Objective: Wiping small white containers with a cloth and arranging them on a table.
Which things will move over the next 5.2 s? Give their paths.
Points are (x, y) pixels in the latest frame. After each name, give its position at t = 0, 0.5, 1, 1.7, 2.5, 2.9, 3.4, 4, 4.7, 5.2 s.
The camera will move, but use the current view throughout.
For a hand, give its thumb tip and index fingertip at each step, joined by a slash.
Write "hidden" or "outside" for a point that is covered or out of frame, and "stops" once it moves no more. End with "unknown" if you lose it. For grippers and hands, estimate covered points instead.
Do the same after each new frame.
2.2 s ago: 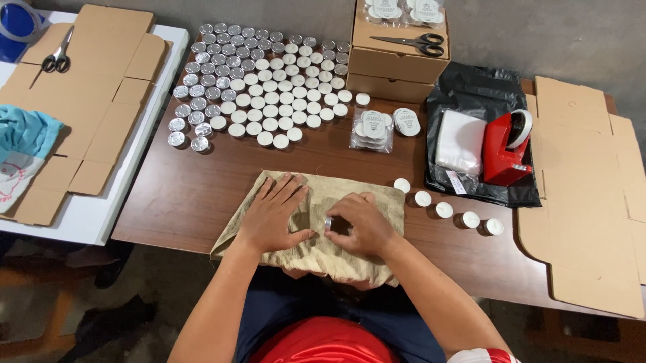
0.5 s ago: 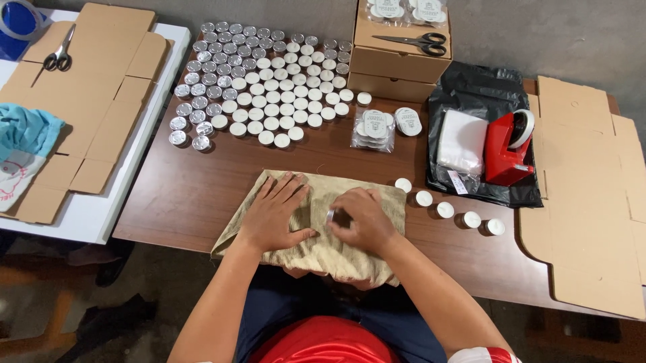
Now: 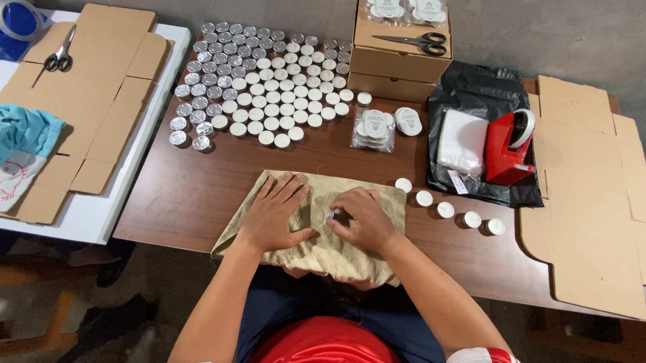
white tealight candle in metal cup: (331, 215) (331, 211) (335, 202) (330, 221) (339, 203) (339, 210) (341, 199) (332, 219) (331, 220) (335, 208)
right hand: (329, 224)/(332, 208) (327, 221)/(332, 203) (335, 210)/(336, 195) (331, 231)/(332, 213) (338, 211)/(340, 194) (334, 216)/(333, 203) (337, 209)/(340, 189) (327, 227)/(328, 209) (329, 232)/(327, 209) (334, 219)/(339, 203)

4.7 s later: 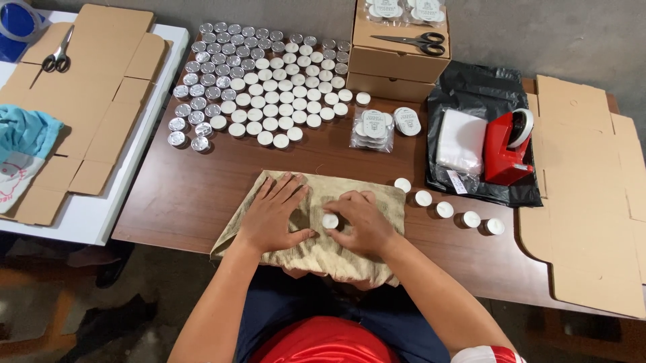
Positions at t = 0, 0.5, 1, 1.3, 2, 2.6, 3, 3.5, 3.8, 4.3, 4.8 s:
white tealight candle in metal cup: (330, 221) (334, 208) (337, 205) (339, 201) (336, 204) (336, 206) (334, 213) (334, 213) (339, 205) (331, 218) (333, 209)
right hand: (328, 233)/(326, 210) (333, 219)/(338, 203) (337, 215)/(343, 199) (337, 214)/(343, 199) (337, 213)/(340, 198) (334, 218)/(337, 194) (340, 229)/(331, 196) (332, 223)/(332, 208) (336, 214)/(339, 198) (328, 228)/(331, 212) (328, 220)/(333, 200)

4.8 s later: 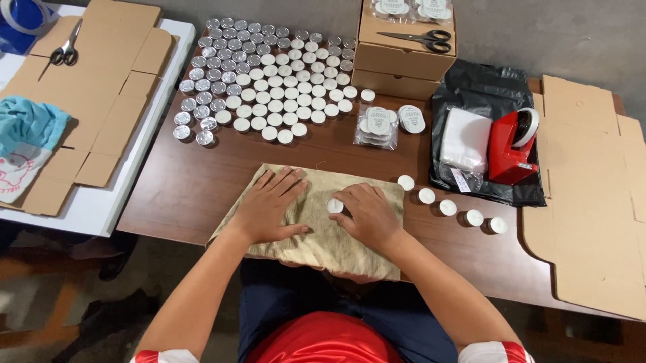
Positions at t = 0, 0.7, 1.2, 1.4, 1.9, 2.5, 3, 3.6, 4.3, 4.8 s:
white tealight candle in metal cup: (335, 206) (330, 202) (333, 207) (340, 198) (334, 205) (339, 197) (334, 207) (345, 194) (333, 209) (343, 196)
left hand: (311, 231)/(306, 182) (295, 229)/(287, 176) (294, 219)/(285, 176) (294, 219)/(286, 177) (315, 213)/(317, 175) stops
right hand: (330, 216)/(335, 197) (326, 210)/(327, 195) (331, 217)/(332, 199) (337, 207)/(340, 191) (332, 215)/(331, 197) (336, 205)/(338, 188) (330, 217)/(330, 202) (342, 204)/(343, 187) (329, 221)/(330, 203) (337, 207)/(341, 188)

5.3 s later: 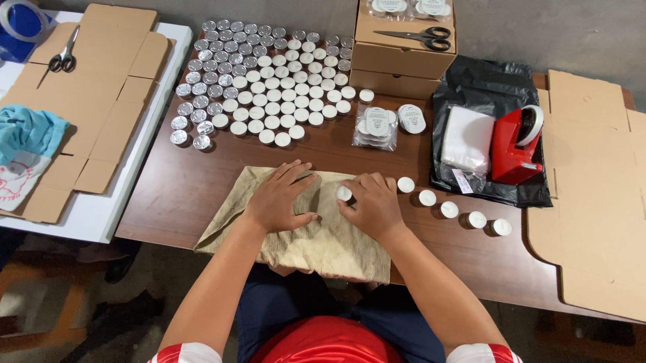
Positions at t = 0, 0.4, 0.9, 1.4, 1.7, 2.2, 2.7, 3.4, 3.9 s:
white tealight candle in metal cup: (344, 194) (351, 189) (334, 212) (332, 217) (344, 194) (334, 206) (340, 206) (339, 211) (336, 212)
right hand: (340, 201)/(345, 185) (349, 196)/(350, 181) (334, 224)/(333, 204) (331, 228)/(331, 213) (342, 201)/(348, 189) (330, 209)/(338, 202) (334, 217)/(336, 198) (336, 224)/(334, 203) (333, 224)/(333, 206)

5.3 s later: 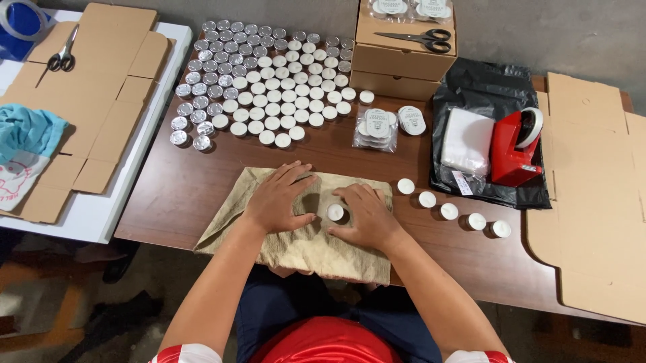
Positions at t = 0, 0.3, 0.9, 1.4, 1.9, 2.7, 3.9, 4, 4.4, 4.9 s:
right hand: (327, 232)/(334, 197) (327, 225)/(338, 203) (335, 224)/(336, 205) (330, 220)/(341, 203) (326, 223)/(339, 196) (325, 227)/(337, 196) (334, 218)/(336, 198) stops

